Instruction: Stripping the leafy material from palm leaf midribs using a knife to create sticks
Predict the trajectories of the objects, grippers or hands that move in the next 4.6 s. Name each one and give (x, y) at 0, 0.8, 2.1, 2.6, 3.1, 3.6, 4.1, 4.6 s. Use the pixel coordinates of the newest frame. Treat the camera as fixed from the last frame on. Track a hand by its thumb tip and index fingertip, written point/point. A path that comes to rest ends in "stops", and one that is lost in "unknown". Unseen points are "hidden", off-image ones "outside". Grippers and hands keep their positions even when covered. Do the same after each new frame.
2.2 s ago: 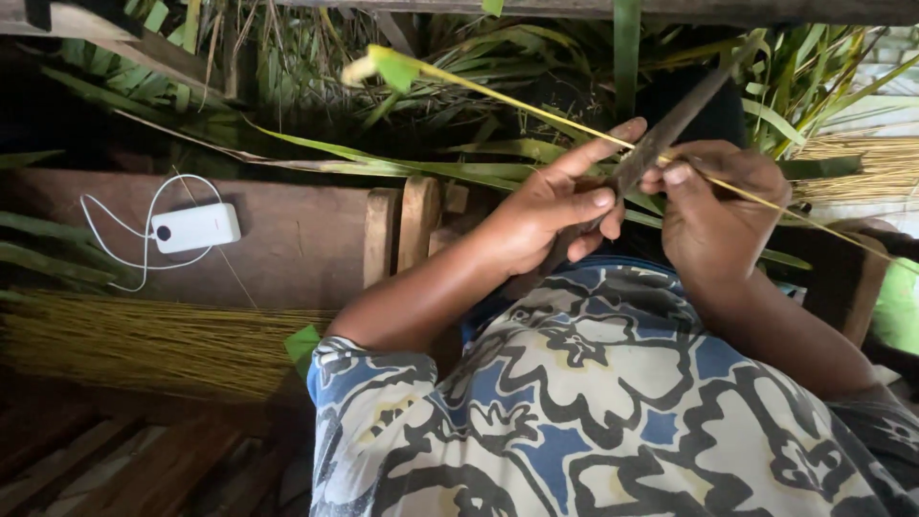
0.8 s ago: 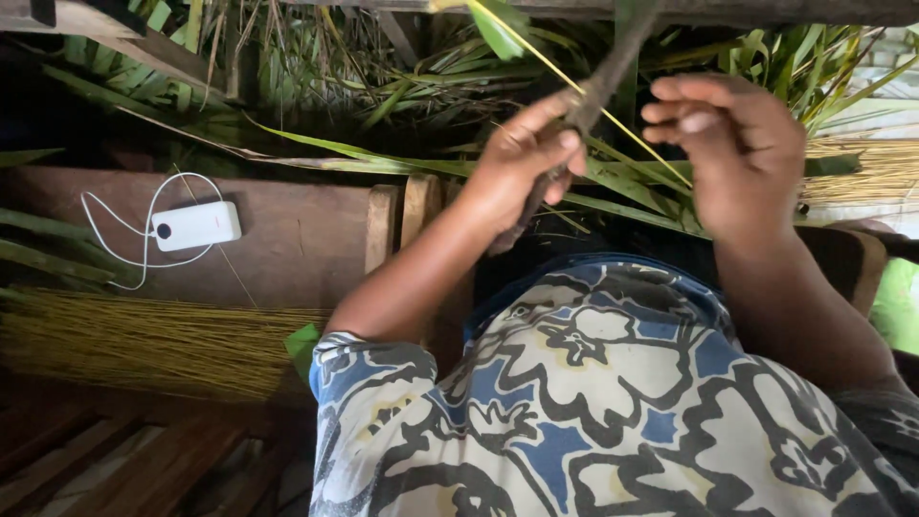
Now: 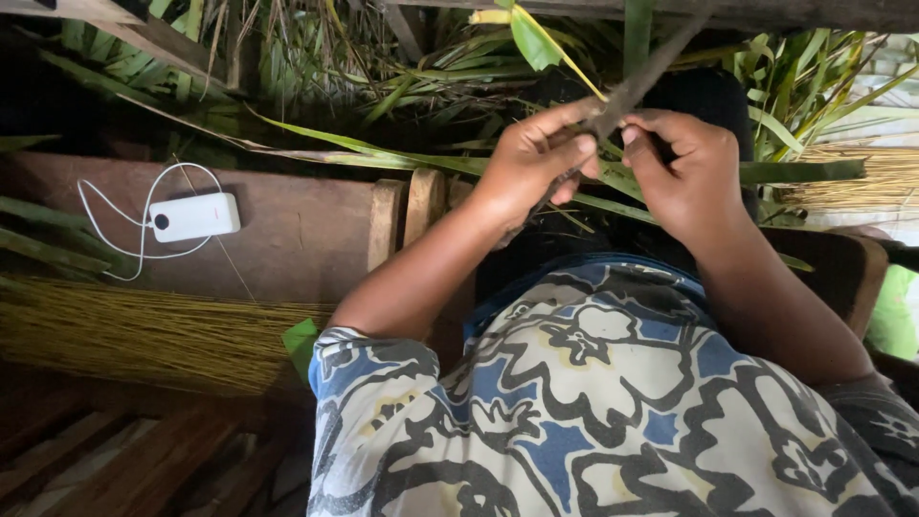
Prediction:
long knife: (606, 119) (598, 108) (570, 96) (570, 93) (618, 131) (576, 85) (576, 78) (587, 106)
yellow palm leaf midrib: (596, 92) (617, 103) (623, 110) (622, 131) (611, 109) (602, 125) (607, 127) (620, 103)
left hand: (588, 140)/(597, 100) (584, 135)/(593, 103) (557, 115)/(560, 109) (551, 127)/(563, 88) (592, 155)/(607, 113) (561, 111)/(562, 80) (554, 109)/(565, 81) (576, 127)/(583, 75)
right hand: (630, 133)/(621, 121) (631, 124)/(619, 114) (647, 135)/(632, 129) (638, 152)/(625, 166) (627, 130)/(615, 141) (621, 145)/(602, 153) (633, 147)/(614, 154) (643, 136)/(625, 137)

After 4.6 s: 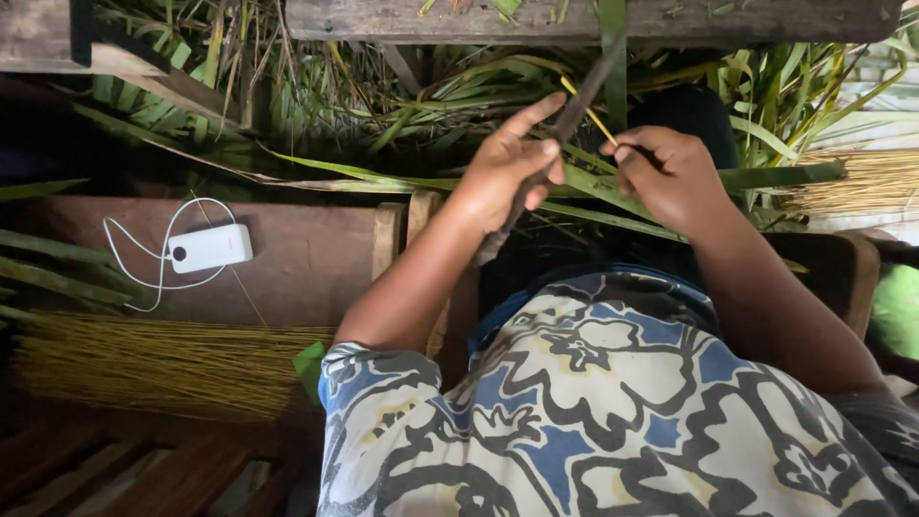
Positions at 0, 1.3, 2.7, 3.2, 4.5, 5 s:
long knife: (566, 126) (592, 151) (599, 157) (550, 131) (568, 135) (539, 112)
yellow palm leaf midrib: (597, 122) (580, 120) (571, 120) (586, 135) stops
left hand: (556, 146)/(560, 99) (577, 172)/(592, 134) (580, 177)/(602, 143) (544, 145)/(557, 113) (554, 159)/(564, 112) (520, 133)/(520, 87)
right hand: (621, 151)/(605, 153) (611, 157)/(599, 146) (613, 165)/(603, 158) (619, 169)/(612, 160) (619, 169)/(605, 162) (621, 178)/(606, 170)

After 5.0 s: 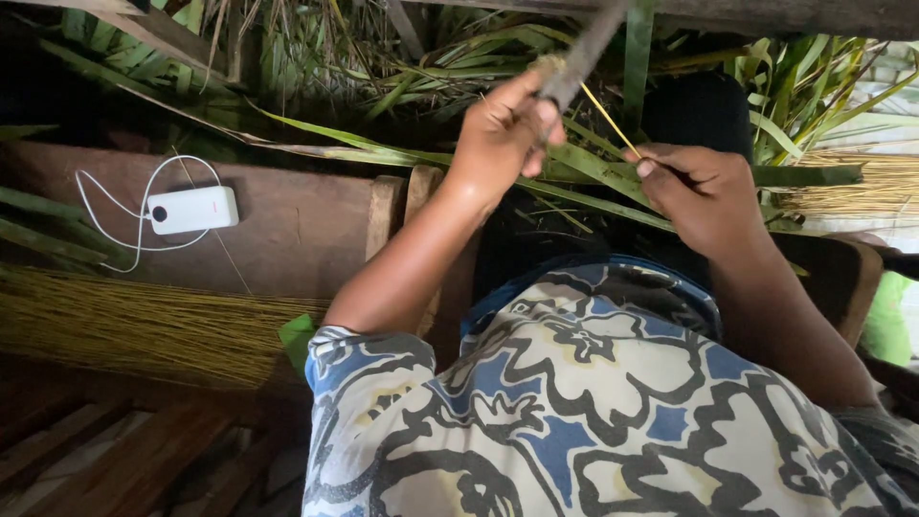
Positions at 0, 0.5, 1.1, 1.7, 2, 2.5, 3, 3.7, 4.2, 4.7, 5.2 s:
long knife: (560, 89) (612, 139) (544, 107) (569, 107) (547, 99) (580, 115) (569, 100) (575, 118) (573, 117) (577, 110) (567, 106)
yellow palm leaf midrib: (612, 122) (603, 96) (620, 116) (621, 122) (621, 124) (627, 130) (619, 138) (629, 138) (629, 140) (626, 145) (619, 147)
left hand: (538, 110)/(543, 60) (593, 155)/(611, 102) (540, 111)/(552, 60) (558, 125)/(576, 73) (537, 109)/(548, 56) (563, 133)/(581, 73) (555, 121)/(564, 65) (561, 133)/(570, 57) (557, 133)/(572, 70) (572, 135)/(567, 54) (563, 124)/(565, 60)
right hand: (643, 168)/(626, 158) (639, 152)/(636, 133) (653, 153)/(648, 132) (650, 157)/(647, 136) (653, 156)/(649, 138) (656, 153)/(651, 139) (648, 167)/(641, 146) (652, 163)/(648, 149) (649, 167)/(650, 149) (647, 173)/(643, 159) (642, 175)/(639, 161)

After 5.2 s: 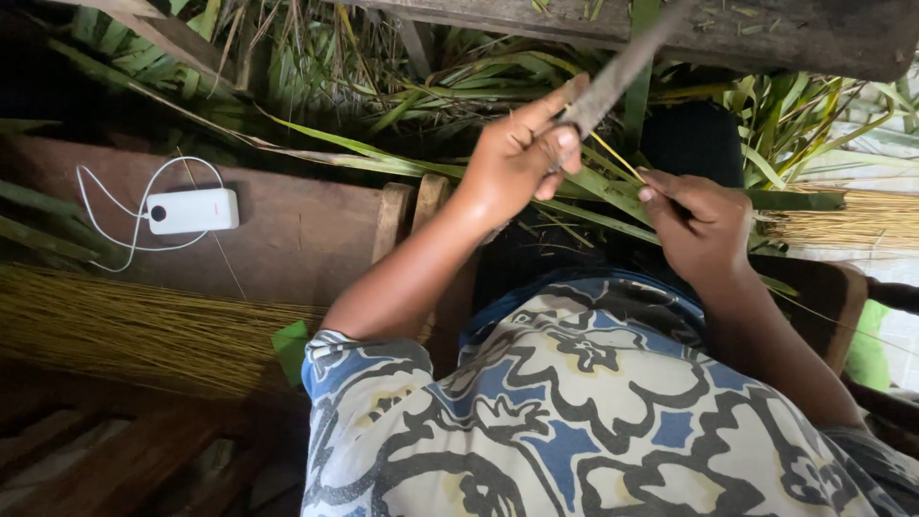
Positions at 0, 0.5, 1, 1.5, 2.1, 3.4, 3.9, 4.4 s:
long knife: (577, 121) (570, 117) (571, 116) (600, 145) (500, 108) (614, 168) (529, 110) (557, 122)
yellow palm leaf midrib: (623, 162) (623, 152) (614, 156) (603, 121) (613, 120) (607, 118) (630, 136) (614, 131)
left hand: (573, 137)/(577, 78) (566, 127)/(558, 58) (564, 129)/(578, 123) (589, 160)/(591, 109) (514, 91)/(514, 58) (598, 184)/(621, 133) (541, 117)/(543, 66) (559, 133)/(561, 91)
right hand: (645, 190)/(643, 176) (648, 186)/(644, 170) (639, 191)/(634, 176) (637, 165)/(628, 158) (642, 162)/(627, 166) (645, 166)/(632, 173) (664, 172)/(647, 177) (646, 167)/(638, 156)

